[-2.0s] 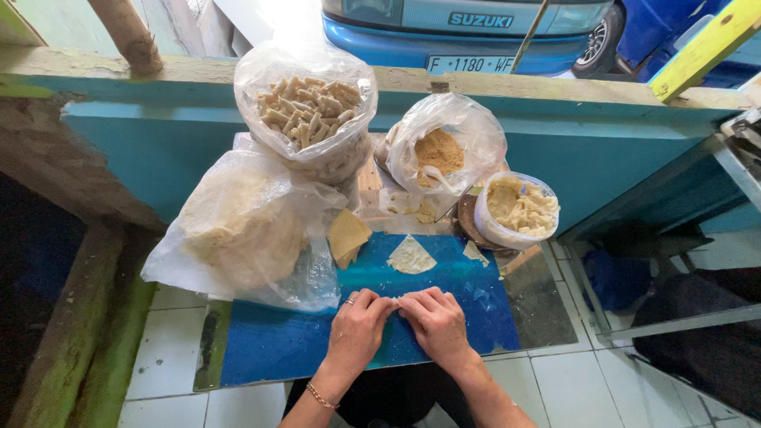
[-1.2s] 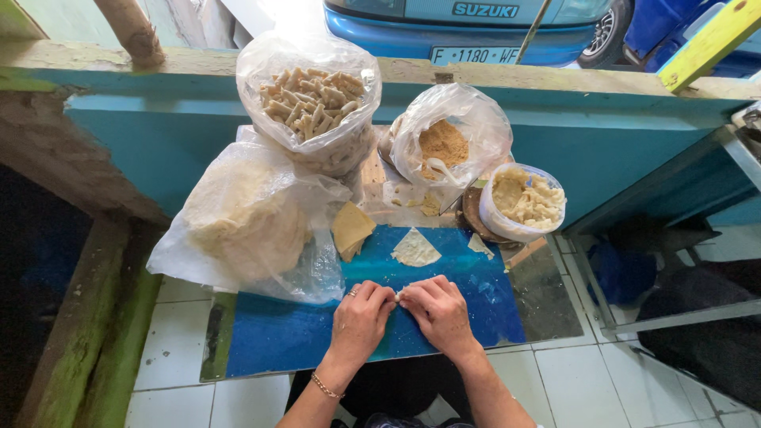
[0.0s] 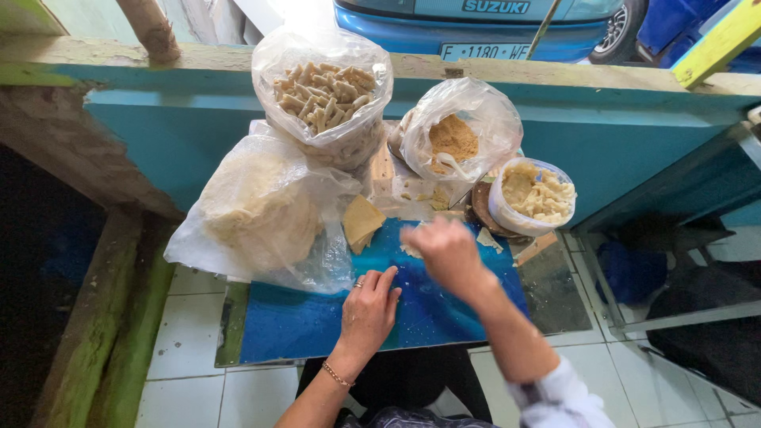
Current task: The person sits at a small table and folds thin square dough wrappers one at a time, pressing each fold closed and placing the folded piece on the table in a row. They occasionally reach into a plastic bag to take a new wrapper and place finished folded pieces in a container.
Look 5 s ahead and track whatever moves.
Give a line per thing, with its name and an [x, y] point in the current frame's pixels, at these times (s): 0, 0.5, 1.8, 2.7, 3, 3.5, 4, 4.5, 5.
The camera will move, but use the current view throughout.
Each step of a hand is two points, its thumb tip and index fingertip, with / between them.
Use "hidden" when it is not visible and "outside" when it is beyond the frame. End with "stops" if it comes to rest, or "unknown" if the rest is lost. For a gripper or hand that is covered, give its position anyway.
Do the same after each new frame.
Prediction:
white plastic spoon: [451, 163] [451, 163] hidden [462, 150] [461, 152] [459, 155] [430, 238] hidden hidden
left hand: [397, 290]/[393, 270] [396, 307]/[395, 295] [405, 267]/[411, 254] [406, 260]/[406, 254] [405, 261]/[407, 254] [404, 258]/[406, 254] [407, 257]/[420, 246] [404, 250]/[404, 244] [412, 248]/[404, 245]
right hand: [416, 245]/[406, 239] [472, 130]/[468, 121] [457, 139]/[458, 143] [477, 137]/[474, 149] [433, 144]/[437, 144] [475, 156]/[473, 160] [453, 244]/[446, 237] [470, 226]/[459, 215] [445, 238]/[454, 236]

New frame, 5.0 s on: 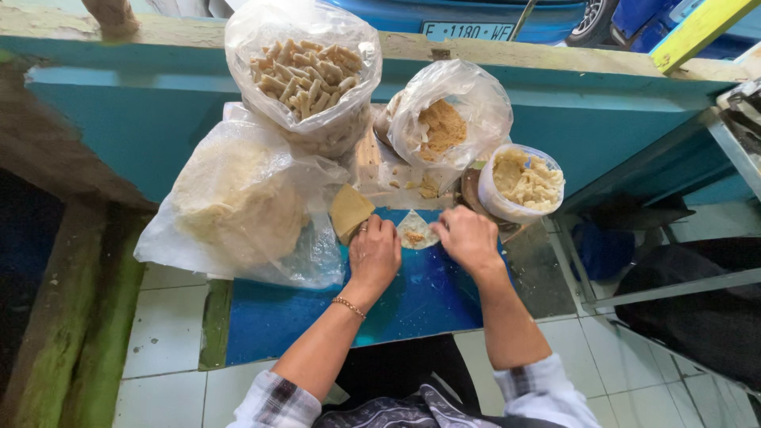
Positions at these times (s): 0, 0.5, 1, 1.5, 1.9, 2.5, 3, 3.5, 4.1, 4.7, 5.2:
thin triangular dough wrapper: [415, 233] [415, 231] [412, 224] [412, 222] [413, 226] [418, 260] [420, 274] [419, 270] hidden hidden hidden
small stack of dough wrappers: hidden hidden hidden hidden hidden hidden hidden hidden hidden [347, 204] [364, 193]
left hand: [400, 237]/[392, 234] [404, 231]/[398, 230] [408, 243]/[407, 237] [406, 224]/[403, 223] [405, 234]/[401, 232] [407, 265]/[403, 266] [409, 280]/[405, 279] [413, 277]/[411, 275] [398, 267]/[397, 266] [322, 241]/[324, 233] [345, 230]/[354, 214]
right hand: [432, 226]/[441, 223] [425, 232]/[428, 223] [416, 249]/[411, 232] [417, 224]/[418, 220] [412, 238]/[412, 232] [419, 279]/[421, 270] [421, 279]/[428, 268] [433, 285]/[424, 270] [395, 153]/[392, 153] [342, 221]/[359, 200] [383, 189]/[377, 186]

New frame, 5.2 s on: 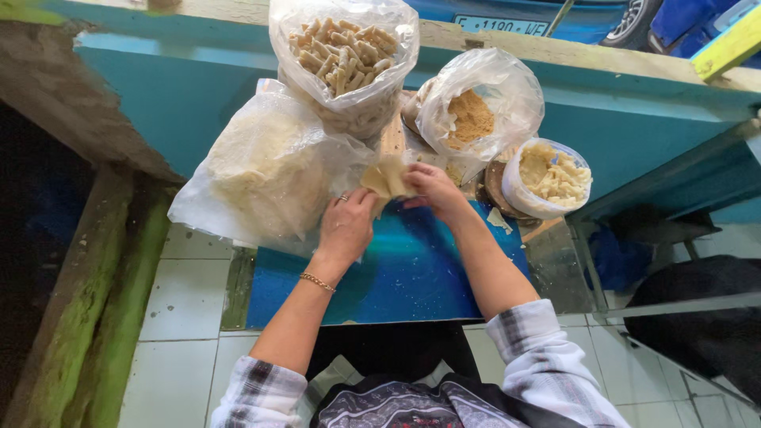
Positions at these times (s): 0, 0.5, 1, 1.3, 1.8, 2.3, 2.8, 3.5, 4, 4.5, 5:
small stack of dough wrappers: [386, 178] [415, 220] [408, 240] [406, 241] [404, 252] [405, 252] [408, 256] [406, 257] [402, 250] [394, 248] [393, 249]
thin dough wrapper: hidden hidden hidden hidden hidden [460, 201] [422, 214] [421, 215] [429, 210] stops
thin dough wrapper: hidden hidden hidden hidden hidden hidden hidden hidden hidden [458, 207] [425, 226]
left hand: [365, 213]/[375, 197] [397, 217]/[403, 214] [408, 253]/[409, 226] [409, 257]/[404, 227] [409, 273]/[397, 228] [399, 265]/[386, 229] [402, 267]/[392, 231] [393, 270]/[393, 232] [400, 268]/[394, 230] [387, 263]/[373, 228] [384, 265]/[375, 227]
right hand: [405, 176]/[399, 173] [426, 231]/[422, 221] [422, 257]/[422, 247] [416, 263]/[421, 250] [423, 261]/[422, 254] [468, 205]/[467, 202] [428, 230]/[423, 214] [431, 212]/[431, 209] [413, 273]/[413, 262] [457, 224]/[458, 216] [433, 246]/[424, 236]

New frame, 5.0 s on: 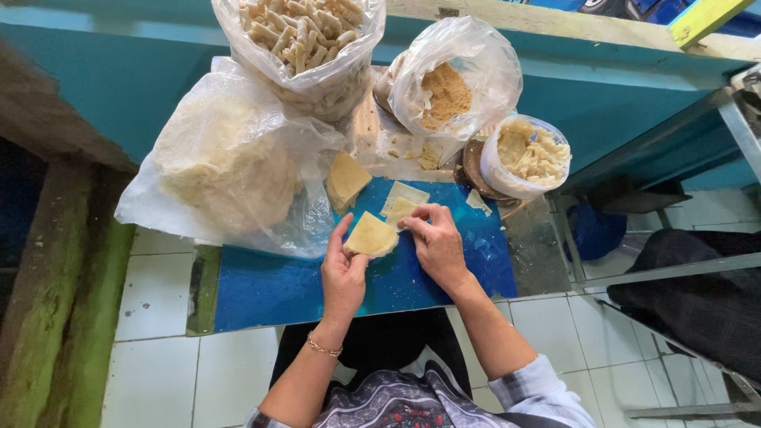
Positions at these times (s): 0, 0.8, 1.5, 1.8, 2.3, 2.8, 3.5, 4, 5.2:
small stack of dough wrappers: [371, 237] [377, 237] [378, 249] [379, 250] [386, 268] [390, 273] [377, 266] [387, 277] [373, 286]
thin dough wrapper: hidden hidden [396, 237] [406, 234] [403, 223] stops
left hand: [362, 254]/[351, 215] [381, 252]/[367, 221] [377, 248]/[372, 229] [370, 248]/[369, 232] [379, 254]/[387, 254] [386, 265]/[394, 258] [364, 276]/[366, 240] [378, 275]/[370, 244] [359, 276]/[366, 266]
right hand: [412, 231]/[403, 222] [396, 247]/[393, 243] [411, 238]/[407, 234] [427, 224]/[420, 221] [406, 251]/[405, 246] [411, 246]/[409, 239] [413, 231]/[417, 218] [404, 271]/[401, 266] [413, 261]/[407, 253]

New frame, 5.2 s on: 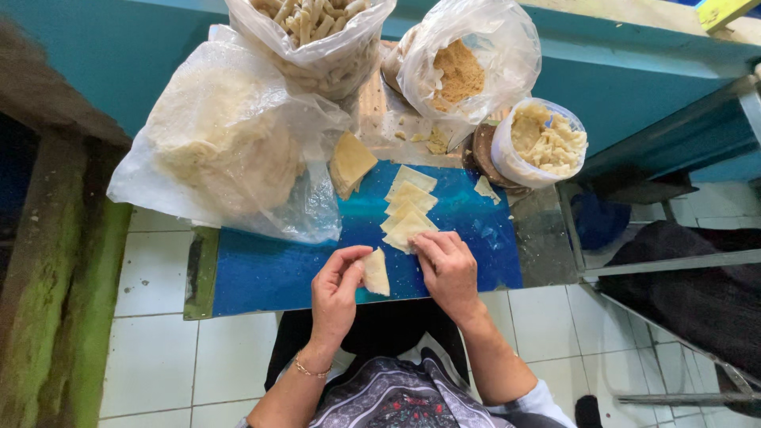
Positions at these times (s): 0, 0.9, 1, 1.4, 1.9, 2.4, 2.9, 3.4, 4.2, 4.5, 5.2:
small stack of dough wrappers: [375, 272] [391, 278] [384, 272] [380, 273] [378, 274] [380, 279] [375, 283] [357, 283] [401, 276] [409, 276] [409, 276]
thin dough wrapper: hidden hidden hidden hidden hidden hidden [419, 266] [400, 262] stops
left hand: [360, 262]/[369, 252] [378, 276]/[381, 255] [369, 274]/[371, 254] [365, 271]/[366, 253] [361, 272]/[362, 254] [366, 281]/[368, 257] [360, 282]/[361, 260] [350, 280]/[351, 260] [389, 280]/[388, 271] [378, 286]/[384, 269] [373, 280]/[379, 267]
right hand: [416, 249]/[411, 240] [415, 267]/[416, 254] [414, 258]/[417, 243] [419, 250]/[411, 241] [414, 267]/[402, 248] [403, 275]/[409, 263] [442, 254]/[432, 254] [397, 283]/[400, 266] [411, 265]/[413, 255] [507, 201]/[526, 170] [529, 178]/[544, 164]

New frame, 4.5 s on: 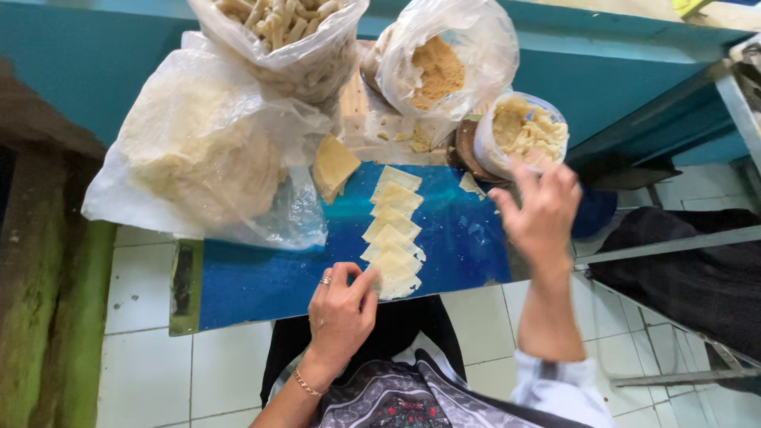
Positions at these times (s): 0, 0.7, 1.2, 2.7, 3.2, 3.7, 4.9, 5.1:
left hand: [369, 288]/[374, 272] [364, 283]/[369, 270] [373, 290]/[380, 276] [379, 298]/[384, 277] [381, 302]/[385, 280] [383, 298]/[382, 282] [377, 232]/[378, 202] [378, 233]/[379, 203]
right hand: [494, 196]/[511, 165] [514, 172]/[529, 157] [513, 181]/[524, 161] [425, 263]/[392, 249] [424, 222]/[378, 231] [423, 202]/[379, 203] [428, 166]/[388, 155] [431, 196]/[400, 183]

